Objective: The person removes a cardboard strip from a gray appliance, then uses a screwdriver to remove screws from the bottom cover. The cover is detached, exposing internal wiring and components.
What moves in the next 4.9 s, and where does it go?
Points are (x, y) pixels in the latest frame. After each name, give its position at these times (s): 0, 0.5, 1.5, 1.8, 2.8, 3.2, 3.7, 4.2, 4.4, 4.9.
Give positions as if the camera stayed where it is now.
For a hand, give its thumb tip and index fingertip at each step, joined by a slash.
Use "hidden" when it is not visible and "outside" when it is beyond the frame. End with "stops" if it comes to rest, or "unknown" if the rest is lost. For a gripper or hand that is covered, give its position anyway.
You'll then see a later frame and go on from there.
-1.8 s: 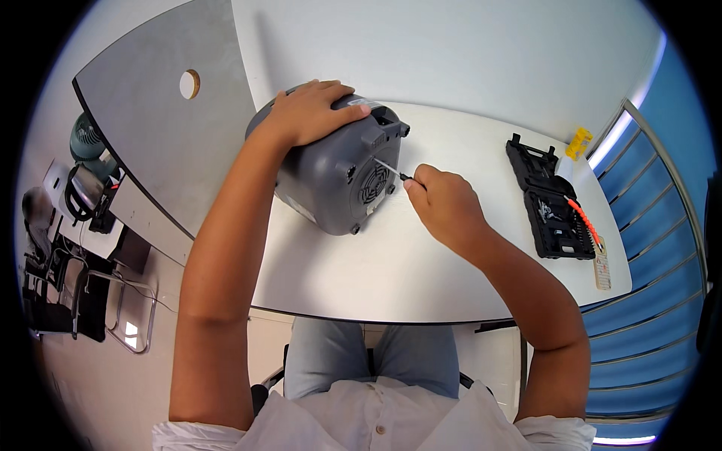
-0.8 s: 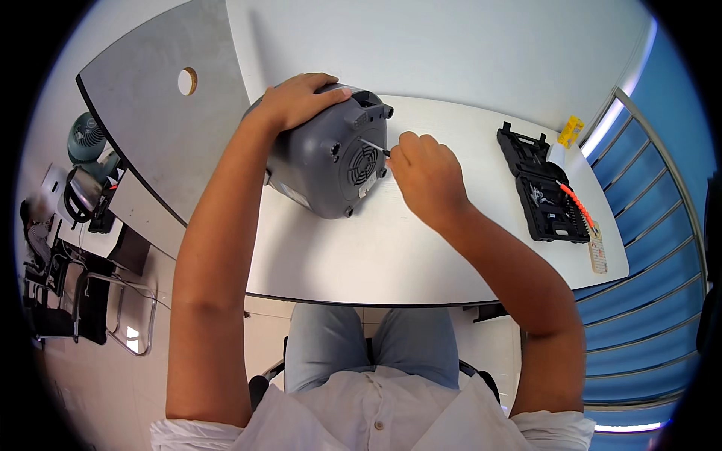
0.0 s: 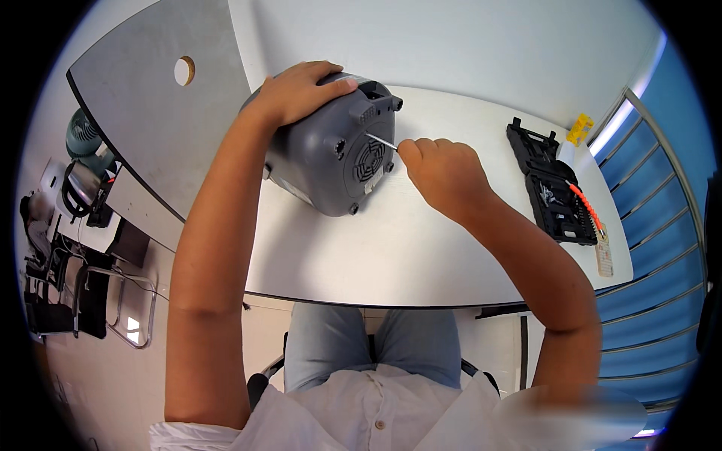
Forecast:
right hand: (410, 161)/(420, 162) (410, 154)/(423, 167) (403, 158)/(416, 156) (409, 155)/(420, 156) (403, 153)/(417, 158) (415, 155)/(405, 173) (408, 170)/(418, 177) (414, 155)/(424, 162) (416, 158)/(421, 159) (404, 163)/(416, 164)

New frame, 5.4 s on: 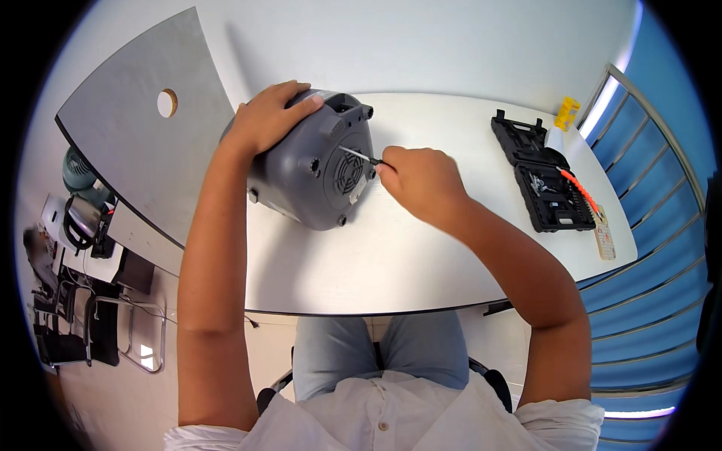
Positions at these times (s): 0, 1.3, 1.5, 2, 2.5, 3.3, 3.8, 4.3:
black-handled screwdriver: (375, 161) (376, 157) (379, 156) (381, 160) (383, 166) (357, 130) (362, 138) (355, 134)
right hand: (382, 172)/(396, 178) (381, 168)/(396, 169) (379, 164)/(398, 158) (379, 170)/(397, 163) (377, 176)/(397, 174) (344, 143)/(351, 143) stops

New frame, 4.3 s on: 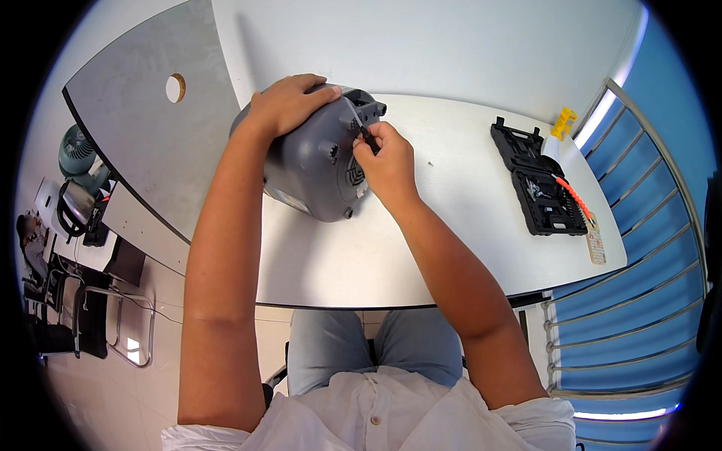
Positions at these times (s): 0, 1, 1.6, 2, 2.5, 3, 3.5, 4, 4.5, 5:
black-handled screwdriver: (365, 132) (477, 180) (502, 156) (379, 173) (374, 175) (374, 175) (366, 174) (372, 175) (375, 174) (369, 173)
right hand: (357, 140)/(361, 138) (477, 189)/(481, 187) (502, 165)/(496, 161) (385, 187)/(391, 183) (378, 185)/(386, 185) (376, 178)/(380, 193) (366, 187)/(388, 186) (375, 178)/(387, 190) (380, 180)/(389, 192) (386, 187)/(392, 179)

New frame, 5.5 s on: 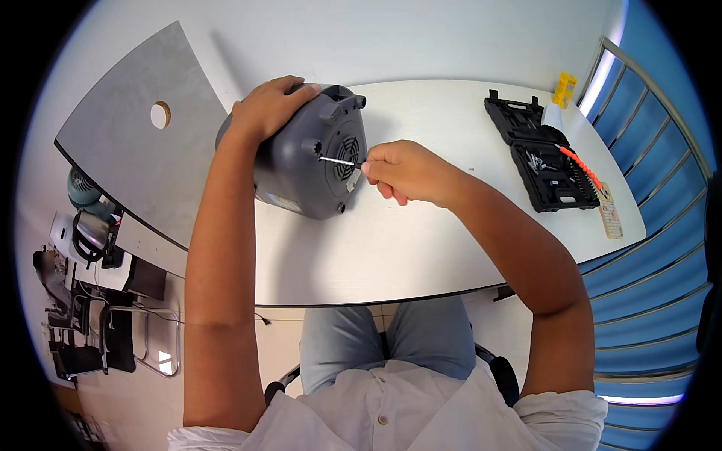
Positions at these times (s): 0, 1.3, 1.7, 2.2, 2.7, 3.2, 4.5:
right hand: (365, 171)/(379, 188) (371, 177)/(386, 173) (374, 163)/(381, 157) (377, 170)/(383, 165) (373, 170)/(384, 168) (371, 165)/(385, 156) (379, 167)/(382, 166)

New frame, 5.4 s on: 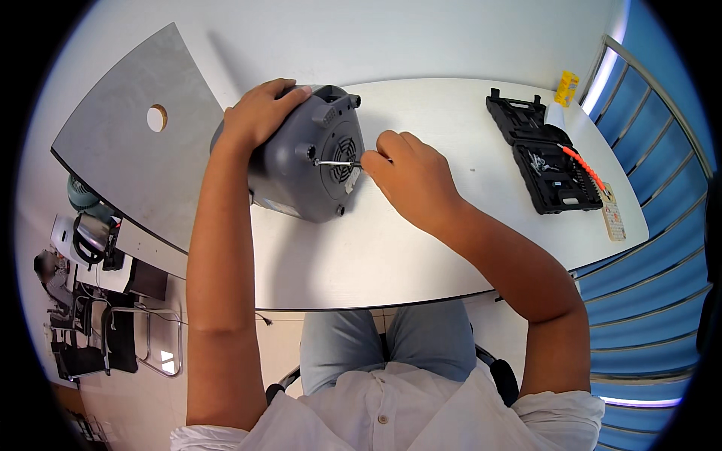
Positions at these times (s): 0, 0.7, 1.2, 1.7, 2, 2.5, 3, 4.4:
black-handled screwdriver: (357, 165) (361, 162) (360, 169) (364, 171) (357, 166) (364, 170) (363, 163) (338, 171)
right hand: (379, 169)/(376, 165) (365, 173)/(383, 170) (358, 179)/(372, 183) (373, 179)/(383, 179) (383, 168)/(382, 172) (374, 176)/(385, 182) (380, 164)/(385, 167) (325, 168)/(332, 159)

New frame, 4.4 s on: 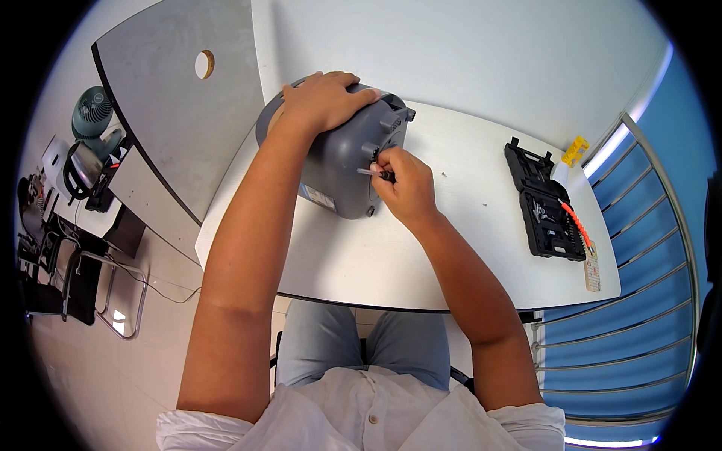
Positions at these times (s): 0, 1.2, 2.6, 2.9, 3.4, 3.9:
black-handled screwdriver: (382, 175) (417, 178) (402, 185) (406, 184) stops
small silver screw: hidden (375, 156) (363, 165) (364, 169) (366, 170) (370, 171)
right hand: (370, 168)/(381, 162) (414, 190)/(416, 186) (407, 193)/(411, 206) (417, 183)/(418, 205) (418, 189)/(422, 202) (419, 191)/(427, 204)

